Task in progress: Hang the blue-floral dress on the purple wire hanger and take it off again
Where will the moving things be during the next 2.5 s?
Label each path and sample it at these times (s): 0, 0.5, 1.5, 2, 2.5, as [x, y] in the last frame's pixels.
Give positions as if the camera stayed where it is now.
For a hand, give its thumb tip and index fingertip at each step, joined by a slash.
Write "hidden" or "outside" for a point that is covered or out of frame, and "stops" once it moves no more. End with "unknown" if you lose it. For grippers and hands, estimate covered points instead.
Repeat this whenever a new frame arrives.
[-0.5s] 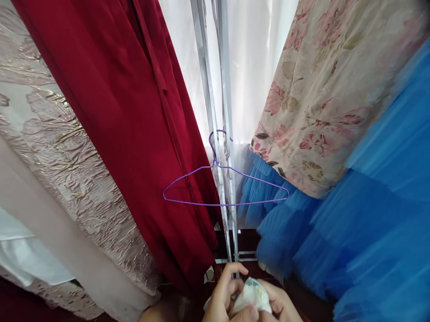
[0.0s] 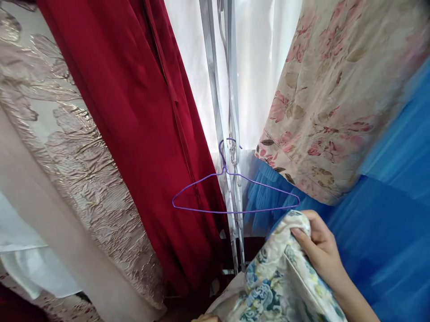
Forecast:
blue-floral white dress: [275, 282] [239, 282] [232, 263] [235, 240] [230, 243]
purple wire hanger: [232, 188] [232, 188] [227, 192] [225, 177] [222, 177]
right hand: [290, 227]/[292, 222] [252, 217]/[249, 223] [291, 245]/[287, 218] unknown

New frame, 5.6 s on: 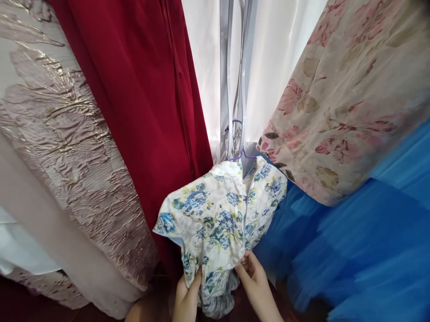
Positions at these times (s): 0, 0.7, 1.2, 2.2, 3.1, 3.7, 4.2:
blue-floral white dress: [220, 224] [226, 227] [238, 218] [241, 217] [236, 217] [240, 225] [237, 218]
right hand: [236, 263]/[237, 256] [228, 277]/[230, 288] [236, 296]/[242, 316] [252, 228]/[250, 238] [249, 185]/[247, 192] [246, 185]/[250, 196] [255, 275]/[262, 286]

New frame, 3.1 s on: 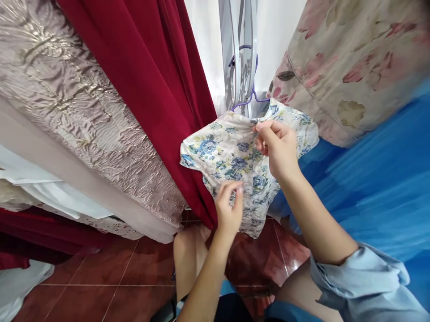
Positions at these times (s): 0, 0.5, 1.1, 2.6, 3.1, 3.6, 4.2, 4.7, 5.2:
blue-floral white dress: [245, 161] [249, 165] [246, 163] [266, 229] [251, 228] [288, 237] [238, 207] [231, 188] [239, 185]
purple wire hanger: [253, 98] [253, 98] [253, 98] [253, 98] [253, 98] [253, 98] [253, 98] [256, 120] [258, 115]
left hand: [242, 190]/[246, 185] [254, 117]/[254, 125] [170, 123]/[172, 126] [257, 205]/[258, 214] [243, 209]/[246, 207] [238, 246]/[243, 234] [184, 186]/[188, 193] [191, 132]/[192, 138] [213, 121]/[209, 127]
right hand: [258, 126]/[256, 133] [255, 128]/[259, 139] [263, 207]/[269, 213] [260, 246]/[260, 223] [254, 227]/[251, 227] [335, 194]/[341, 201] [270, 149]/[263, 140] [261, 155]/[256, 159] [274, 181]/[272, 154]

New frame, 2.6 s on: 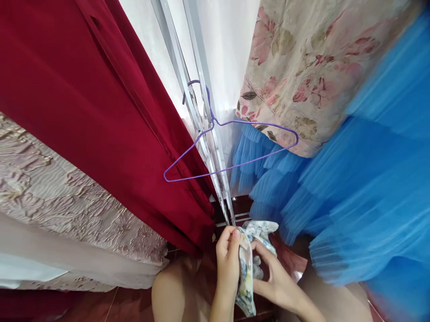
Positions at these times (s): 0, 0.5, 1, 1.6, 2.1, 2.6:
blue-floral white dress: [251, 259] [233, 264] [272, 269] [214, 243] [207, 219] [214, 215]
left hand: [240, 231]/[242, 241] [224, 240]/[229, 234] [227, 283]/[231, 267] [147, 232]/[154, 237] [154, 165]/[158, 171] [178, 150]/[175, 157]
right hand: [247, 283]/[245, 252] [234, 266]/[231, 266] [301, 222]/[309, 228] [242, 170]/[236, 160] [235, 177]/[232, 181] [253, 202]/[246, 174]

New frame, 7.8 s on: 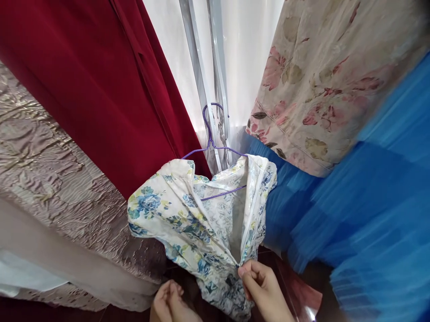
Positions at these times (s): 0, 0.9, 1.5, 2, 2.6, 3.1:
blue-floral white dress: [210, 228] [210, 223] [214, 223] [214, 227] [206, 209] [232, 260]
right hand: [237, 265]/[245, 283] [226, 211]/[228, 229] [215, 168]/[215, 181] [222, 174]/[224, 184] [231, 230]/[238, 239] [244, 272]/[245, 273]

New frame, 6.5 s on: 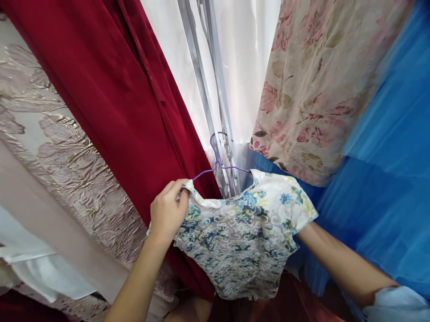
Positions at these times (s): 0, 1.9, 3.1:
blue-floral white dress: [239, 237] [244, 221] [224, 238]
purple wire hanger: [220, 172] [233, 175] [233, 175]

